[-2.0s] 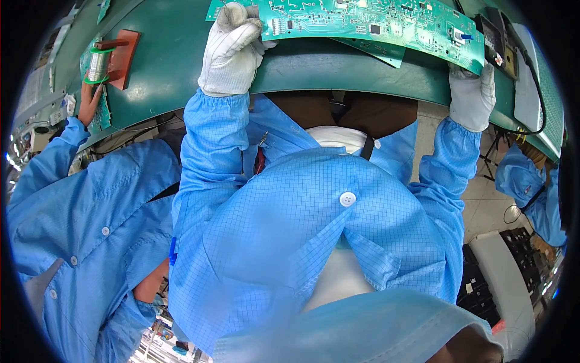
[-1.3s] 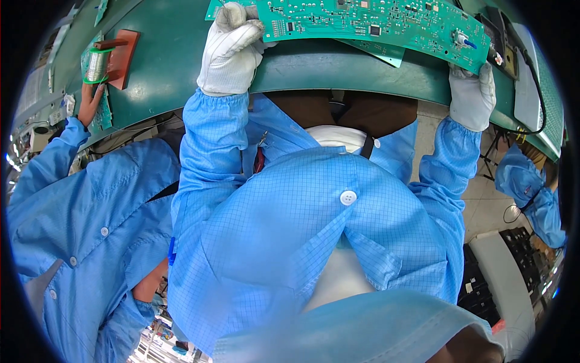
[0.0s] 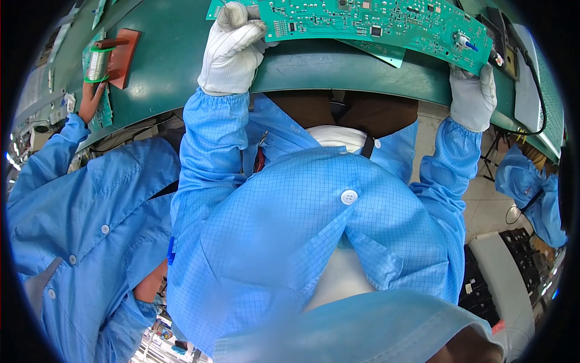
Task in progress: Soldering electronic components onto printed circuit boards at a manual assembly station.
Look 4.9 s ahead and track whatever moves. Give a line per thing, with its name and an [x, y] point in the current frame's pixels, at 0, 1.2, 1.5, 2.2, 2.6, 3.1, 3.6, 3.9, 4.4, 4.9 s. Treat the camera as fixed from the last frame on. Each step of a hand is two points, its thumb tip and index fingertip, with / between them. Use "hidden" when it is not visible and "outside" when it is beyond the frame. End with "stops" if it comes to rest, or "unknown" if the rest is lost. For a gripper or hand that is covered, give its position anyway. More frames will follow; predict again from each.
left hand: [257, 29]/[234, 26] [255, 31]/[231, 30] [255, 29]/[234, 28] [258, 35]/[234, 35] [251, 42]/[227, 43] [232, 48]/[208, 52] [241, 40]/[216, 43] [239, 38]/[215, 42] [251, 20]/[231, 26] [257, 17]/[237, 19]
right hand: [489, 68]/[477, 56] [490, 71]/[479, 58] [492, 81]/[483, 58] [489, 78]/[479, 56] [491, 82]/[484, 63] [500, 84]/[492, 63] [494, 82]/[485, 63] [497, 87]/[485, 65] [490, 75]/[478, 56] [487, 72]/[478, 57]

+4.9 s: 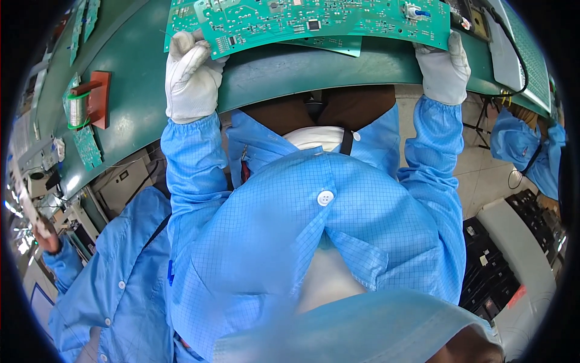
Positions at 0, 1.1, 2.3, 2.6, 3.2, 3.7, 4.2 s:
right hand: [454, 40]/[440, 26] [455, 43]/[438, 27] [459, 46]/[439, 27] [457, 44]/[439, 27] [457, 45]/[440, 37] [457, 50]/[440, 44] [454, 47]/[440, 52]

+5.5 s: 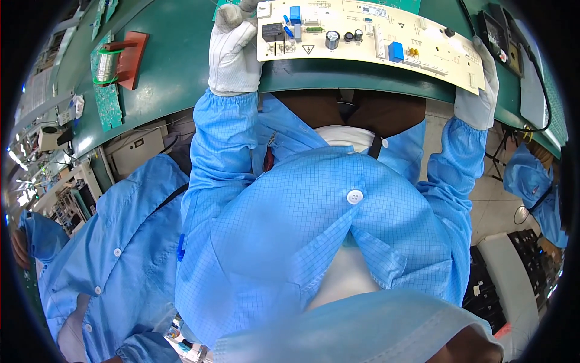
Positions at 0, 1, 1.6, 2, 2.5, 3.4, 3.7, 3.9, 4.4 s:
long green and cream circuit board with blue knob: [372, 35] [374, 35] [375, 35] [376, 34] [385, 23] outside outside [404, 6] outside
left hand: [257, 26]/[234, 23] [239, 27]/[233, 20] [250, 26]/[238, 20] [256, 30]/[238, 20] [279, 64]/[282, 61] [320, 75]/[312, 56] [306, 69]/[290, 62] [292, 68]/[272, 59] [284, 69]/[284, 58]
right hand: [477, 60]/[473, 41] [471, 60]/[474, 40] [478, 65]/[474, 42] [481, 64]/[476, 39] [463, 59]/[465, 45] [487, 43]/[476, 32] [483, 55]/[476, 46] [480, 56]/[474, 46] [471, 37]/[455, 24]

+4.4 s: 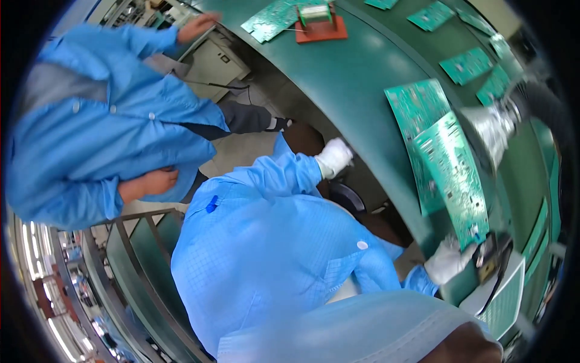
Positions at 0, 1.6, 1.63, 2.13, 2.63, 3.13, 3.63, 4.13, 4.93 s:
long green and cream circuit board with blue knob: [456, 177] [113, 191] [112, 185] [91, 134] [85, 129] [86, 119] [94, 72] [128, 33] [154, 12]
left hand: [356, 153]/[363, 147] [133, 213]/[135, 205] [130, 207]/[132, 199] [99, 148]/[102, 144] [93, 137]/[94, 135] [90, 124]/[92, 122] [94, 78]/[96, 81] [119, 53]/[121, 56] [154, 15]/[157, 18]
right hand: [473, 248]/[472, 234] [98, 183]/[101, 184] [100, 181]/[101, 180] [83, 137]/[85, 135] [76, 131]/[83, 128] [80, 117]/[83, 118] [91, 69]/[94, 69] [125, 35]/[129, 35] [147, 16]/[148, 22]

